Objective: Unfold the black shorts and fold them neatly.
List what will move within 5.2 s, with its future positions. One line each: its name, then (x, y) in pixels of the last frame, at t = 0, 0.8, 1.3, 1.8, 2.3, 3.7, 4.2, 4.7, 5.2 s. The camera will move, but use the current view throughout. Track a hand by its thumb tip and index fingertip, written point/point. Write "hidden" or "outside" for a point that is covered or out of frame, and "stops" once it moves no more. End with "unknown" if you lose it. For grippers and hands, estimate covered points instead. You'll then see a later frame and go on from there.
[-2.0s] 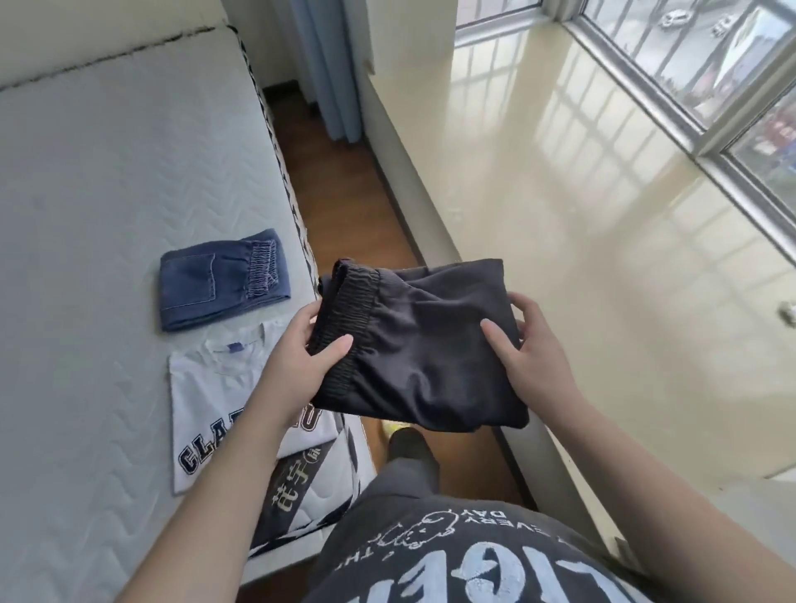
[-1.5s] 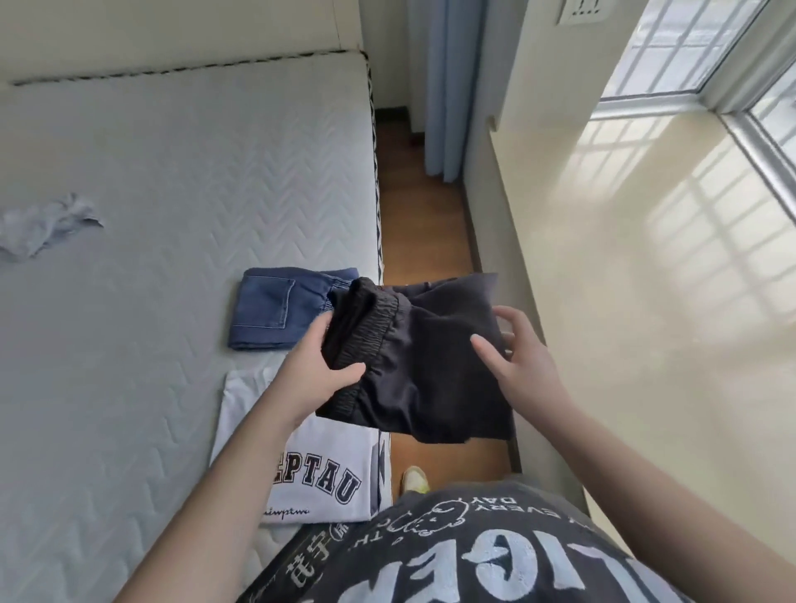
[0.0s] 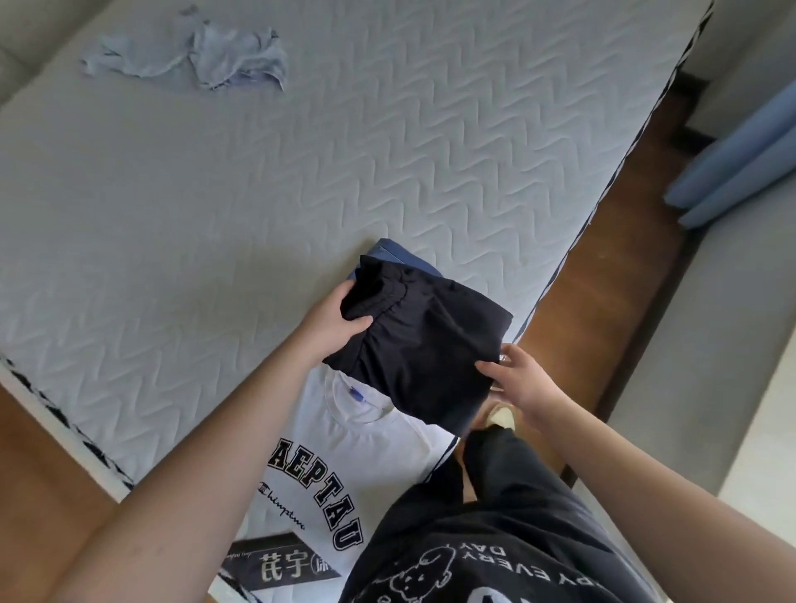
black shorts: (420, 342) (419, 314) (421, 317) (415, 315) (418, 310) (412, 308) stops
left hand: (370, 318)/(361, 282) (395, 284)/(373, 265) (389, 268)/(379, 258) (400, 264)/(385, 244) (390, 255)/(386, 241) (391, 320)/(385, 297) (397, 381)/(395, 359) (352, 451)/(341, 404) (390, 533)/(363, 483)
right hand: (476, 363)/(481, 354) (456, 313)/(467, 319) (463, 306)/(480, 310) (468, 294)/(473, 297) (467, 295)/(479, 281) (418, 348)/(442, 317) (454, 365)/(459, 333) (433, 403)/(432, 363) (476, 467)/(456, 409)

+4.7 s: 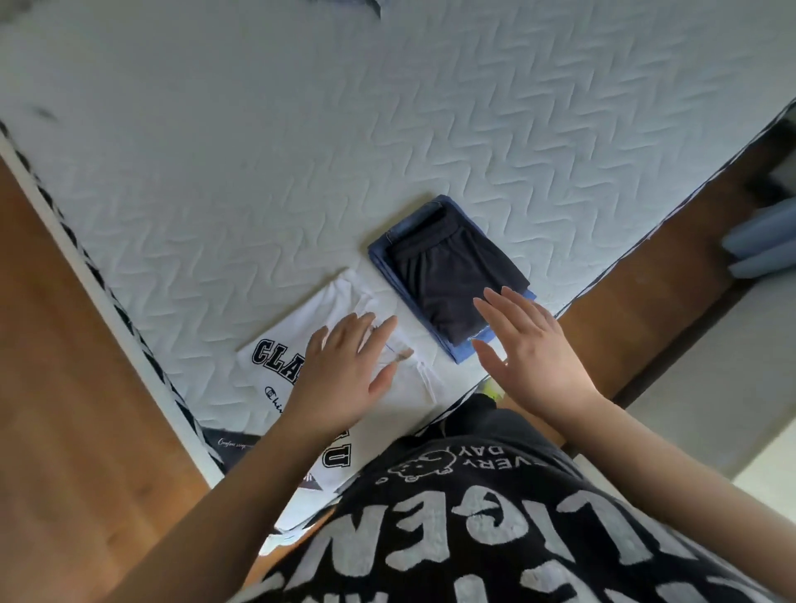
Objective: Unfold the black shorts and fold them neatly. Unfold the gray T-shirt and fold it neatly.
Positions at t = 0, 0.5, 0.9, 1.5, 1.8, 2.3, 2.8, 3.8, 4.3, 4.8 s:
left hand: (388, 363)/(385, 322) (418, 433)/(398, 389) (433, 527)/(388, 468) outside outside outside outside outside outside outside
right hand: (477, 341)/(483, 307) (510, 401)/(503, 348) (487, 465)/(467, 405) outside/(255, 567) outside/(163, 596) outside outside outside outside outside

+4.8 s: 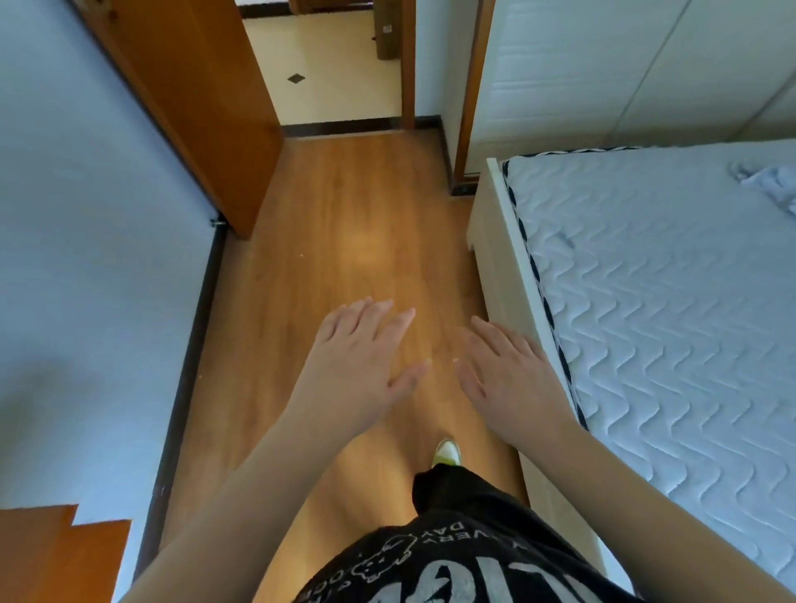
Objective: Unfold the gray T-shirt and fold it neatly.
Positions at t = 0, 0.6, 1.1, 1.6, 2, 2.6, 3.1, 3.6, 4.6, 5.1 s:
left hand: (426, 357)/(407, 307) (376, 110)/(362, 95) (366, 5)/(364, 10) outside outside outside outside outside outside outside
right hand: (461, 361)/(467, 340) (409, 127)/(417, 118) (390, 50)/(402, 47) outside/(476, 3) outside outside outside outside outside outside

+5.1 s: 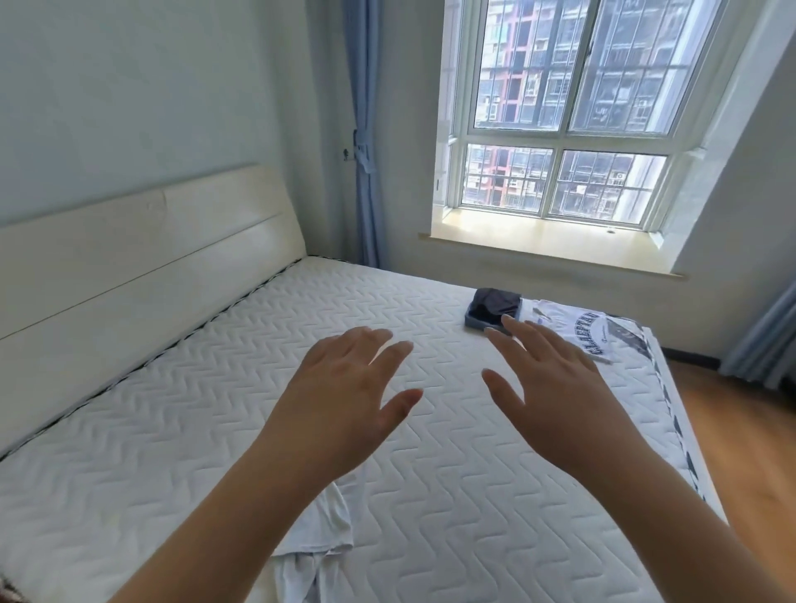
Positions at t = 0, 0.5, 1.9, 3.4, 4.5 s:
gray T-shirt with plaid collar: (317, 528) (317, 528) (317, 528) (318, 482) (261, 471)
left hand: (419, 387)/(415, 330) (309, 341)/(332, 299) (252, 453)/(270, 439) (291, 513)/(287, 514) (222, 489)/(199, 487)
right hand: (488, 368)/(488, 323) (388, 342)/(412, 307) (296, 455)/(323, 432) (346, 590)/outside (305, 507)/(307, 504)

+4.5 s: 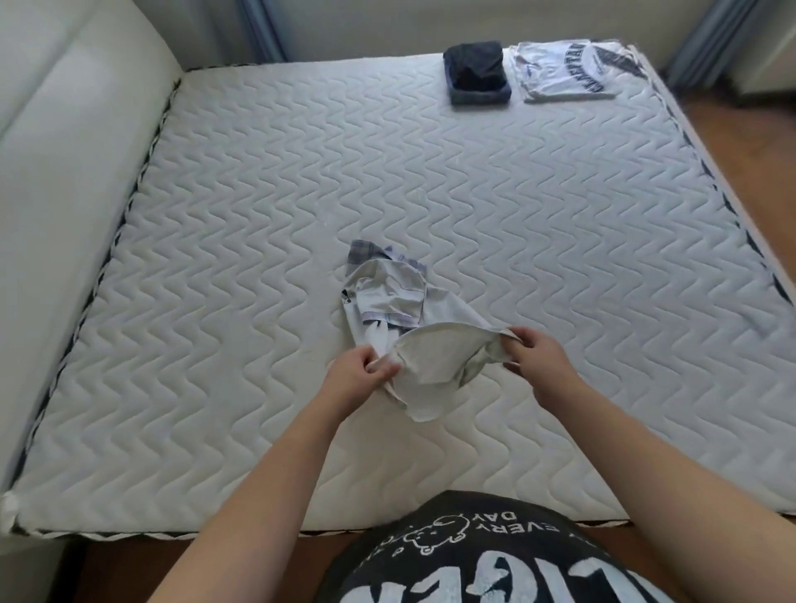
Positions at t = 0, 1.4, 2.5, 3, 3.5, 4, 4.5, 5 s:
gray T-shirt with plaid collar: (417, 329) (395, 345) (414, 338) (405, 351) (409, 336) (411, 345) (407, 345) (411, 353)
left hand: (396, 363)/(371, 373) (380, 279)/(394, 277) (406, 279)/(410, 295) (383, 271)/(402, 272) (355, 270)/(373, 271) (364, 270)/(384, 271) (361, 274)/(380, 272) (376, 305)/(389, 276)
right hand: (501, 337)/(496, 334) (446, 258)/(444, 242) (444, 231)/(430, 243) (412, 277)/(407, 276) (454, 286)/(439, 268) (453, 314)/(456, 282) (468, 324)/(459, 332) (442, 309)/(431, 323)

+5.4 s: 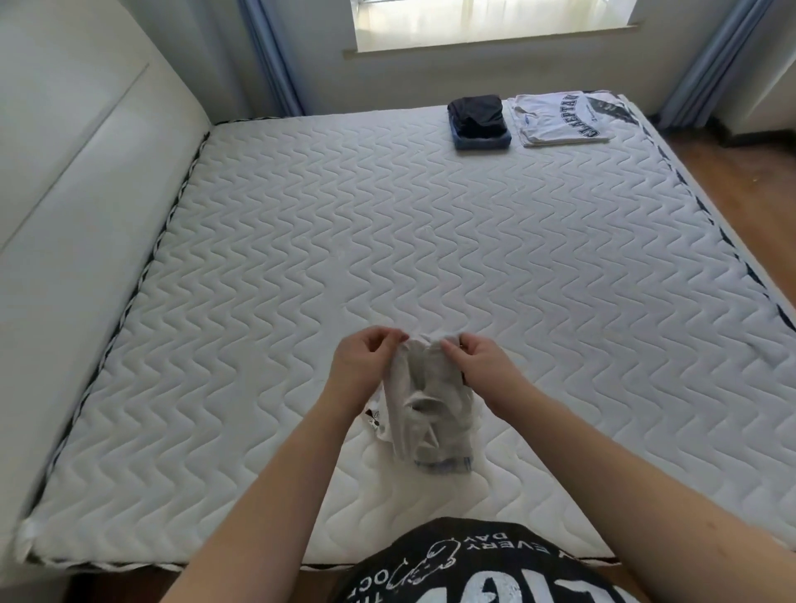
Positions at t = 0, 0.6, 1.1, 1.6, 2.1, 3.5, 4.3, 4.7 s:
gray T-shirt with plaid collar: (425, 404) (446, 401) (417, 413) (393, 418) (403, 388) (400, 274) (407, 354) (408, 377)
left hand: (398, 332)/(407, 337) (381, 381)/(391, 370) (332, 406)/(340, 401) (306, 408)/(306, 425) (329, 333)/(332, 340) (260, 330)/(268, 335) (275, 474)/(274, 485) (273, 517)/(273, 527)
right hand: (440, 341)/(440, 361) (536, 368)/(518, 370) (511, 393)/(521, 413) (479, 460)/(478, 472) (504, 352)/(496, 357) (544, 313)/(541, 315) (536, 478)/(542, 492) (538, 521)/(550, 535)

